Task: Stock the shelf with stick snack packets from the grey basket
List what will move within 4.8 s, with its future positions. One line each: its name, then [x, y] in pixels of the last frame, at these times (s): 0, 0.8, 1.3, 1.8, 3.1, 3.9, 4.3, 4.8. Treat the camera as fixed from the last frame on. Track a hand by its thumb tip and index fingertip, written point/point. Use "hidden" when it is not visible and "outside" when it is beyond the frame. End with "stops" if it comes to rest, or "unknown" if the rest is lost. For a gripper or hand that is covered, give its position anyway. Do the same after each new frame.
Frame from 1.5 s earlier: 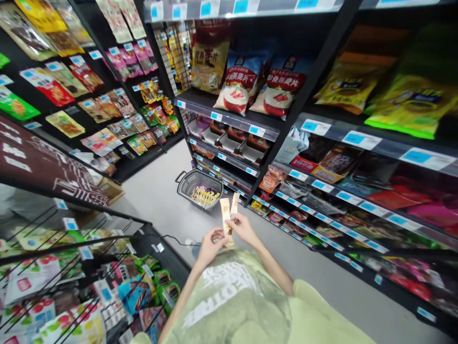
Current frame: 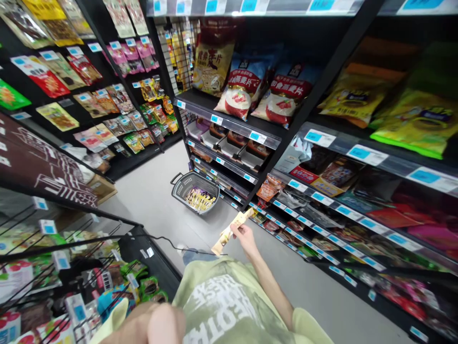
beige stick snack packet: [238, 223] [243, 220] hidden hidden [220, 230] [231, 224] [231, 219] [230, 209]
beige stick snack packet: [225, 237] [228, 237] hidden hidden [206, 228] [214, 231] [210, 227] [204, 220]

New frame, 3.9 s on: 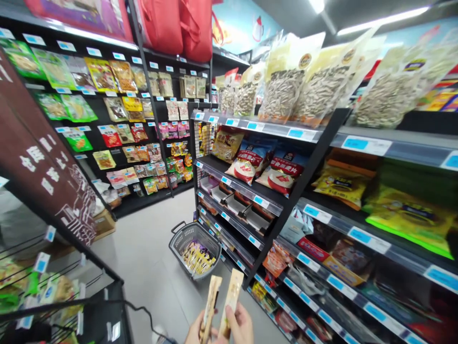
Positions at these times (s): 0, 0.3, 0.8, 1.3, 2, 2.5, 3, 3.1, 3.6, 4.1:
beige stick snack packet: [231, 301] [231, 292] [231, 278] [229, 273] [237, 258] [187, 258] [173, 259] [174, 260] [216, 259] [228, 247]
beige stick snack packet: [210, 307] [207, 299] [202, 287] [196, 276] [199, 274] [176, 263] [159, 252] [160, 254] [153, 262] [176, 278]

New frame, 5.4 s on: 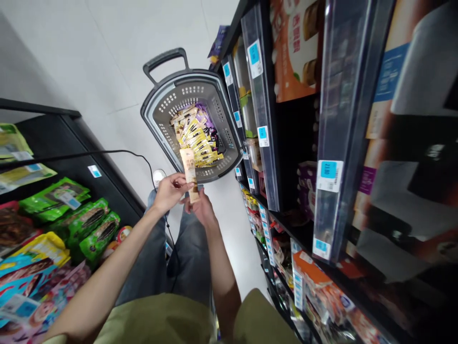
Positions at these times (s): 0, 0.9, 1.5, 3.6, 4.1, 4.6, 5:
beige stick snack packet: [190, 175] [194, 177] [259, 172] hidden hidden hidden hidden
pair of yellow stick snack packets: hidden hidden hidden [202, 159] [134, 268] outside outside
left hand: [197, 185]/[192, 181] [205, 182]/[198, 171] [181, 201]/[183, 198] [168, 204]/[173, 201] [114, 270]/[125, 249] outside outside
right hand: [200, 188]/[186, 194] [210, 190]/[211, 187] [259, 169]/[260, 169] [199, 167]/[203, 165] [130, 289]/[137, 276] outside outside

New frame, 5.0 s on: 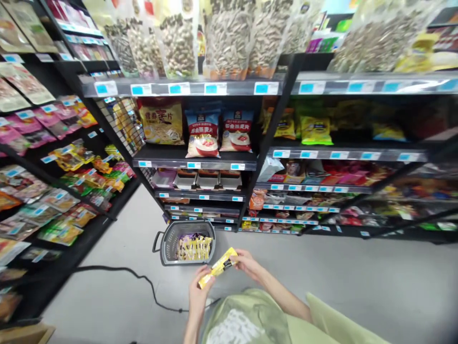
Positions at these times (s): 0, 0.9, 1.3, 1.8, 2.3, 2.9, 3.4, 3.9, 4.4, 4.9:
pair of yellow stick snack packets: [218, 268] [302, 264] [313, 267] [308, 269] [306, 272] [305, 273] [309, 273] stops
left hand: [214, 277]/[211, 272] [303, 278]/[297, 283] [316, 284]/[309, 287] [311, 285]/[304, 288] [307, 282]/[307, 288] [307, 283]/[304, 286] [313, 287]/[307, 290] [308, 284]/[302, 286] [308, 286]/[303, 289] [309, 288]/[303, 287]
right hand: [230, 258]/[228, 257] [308, 266]/[298, 264] [312, 258]/[309, 264] [306, 269]/[297, 268] [301, 271]/[295, 271] [299, 273]/[294, 275] [302, 264]/[302, 272] [303, 260]/[299, 270] [301, 262]/[298, 268] [306, 258]/[300, 265]

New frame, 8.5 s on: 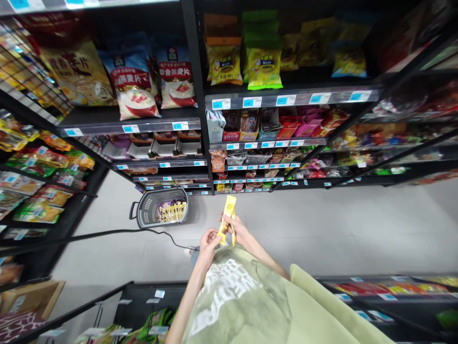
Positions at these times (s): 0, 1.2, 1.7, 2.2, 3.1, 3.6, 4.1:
pair of yellow stick snack packets: [228, 219] [226, 222] [218, 222] [210, 222] [139, 239] [141, 239] [146, 239]

